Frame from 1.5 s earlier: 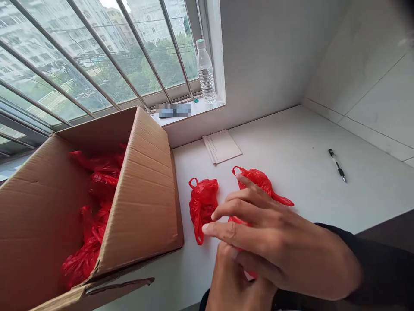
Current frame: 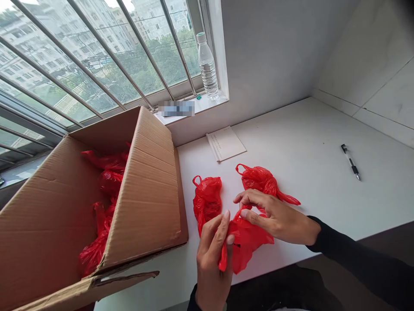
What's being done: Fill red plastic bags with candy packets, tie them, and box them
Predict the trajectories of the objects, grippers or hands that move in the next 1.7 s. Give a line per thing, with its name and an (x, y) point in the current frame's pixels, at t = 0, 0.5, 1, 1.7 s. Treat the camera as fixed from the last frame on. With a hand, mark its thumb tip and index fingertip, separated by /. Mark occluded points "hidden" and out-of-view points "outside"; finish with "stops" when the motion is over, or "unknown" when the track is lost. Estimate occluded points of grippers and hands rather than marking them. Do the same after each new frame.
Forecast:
red plastic bag of candy packets: (246, 239) (244, 232) (244, 234) (240, 229)
left hand: (228, 237)/(230, 214) (214, 253)/(226, 244) (234, 255)/(234, 240) (239, 238)/(237, 215)
right hand: (241, 214)/(241, 215) (264, 191)/(264, 197) (257, 215)/(256, 214) (248, 233)/(243, 228)

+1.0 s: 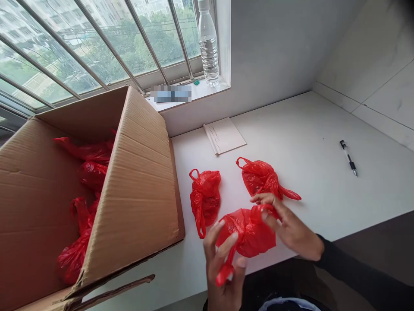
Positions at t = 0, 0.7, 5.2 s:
red plastic bag of candy packets: (247, 232) (241, 225) (79, 210)
left hand: (237, 254)/(237, 238) (238, 234)/(237, 211) (208, 254)/(215, 236)
right hand: (261, 212)/(260, 210) (248, 229)/(243, 224) (268, 222)/(265, 220)

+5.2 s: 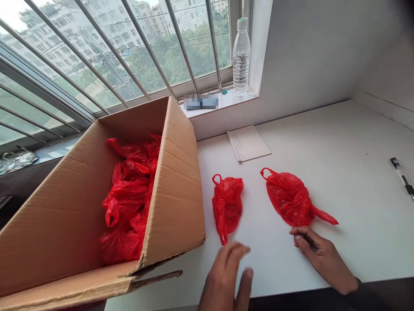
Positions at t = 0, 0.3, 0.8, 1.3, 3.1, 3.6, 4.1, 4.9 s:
red plastic bag of candy packets: (227, 204) (230, 198) (260, 223) (265, 230) (287, 230) (279, 220) (276, 228) (271, 245)
left hand: (238, 258)/(244, 242) (226, 208)/(217, 196) (247, 241)/(252, 226) (236, 237)/(238, 231) (251, 240)/(240, 224) (255, 221)/(243, 209) unknown
right hand: (296, 237)/(291, 235) (298, 238)/(293, 234) (285, 238)/(277, 222) (300, 225)/(295, 223) (404, 269)/(380, 234) unknown

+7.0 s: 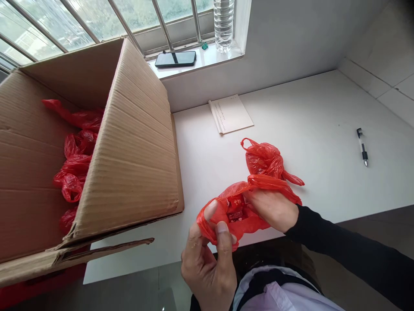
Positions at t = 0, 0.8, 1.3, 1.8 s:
left hand: (222, 224)/(212, 207) (222, 223)/(214, 206) (228, 221)/(222, 202) (224, 220)/(217, 204)

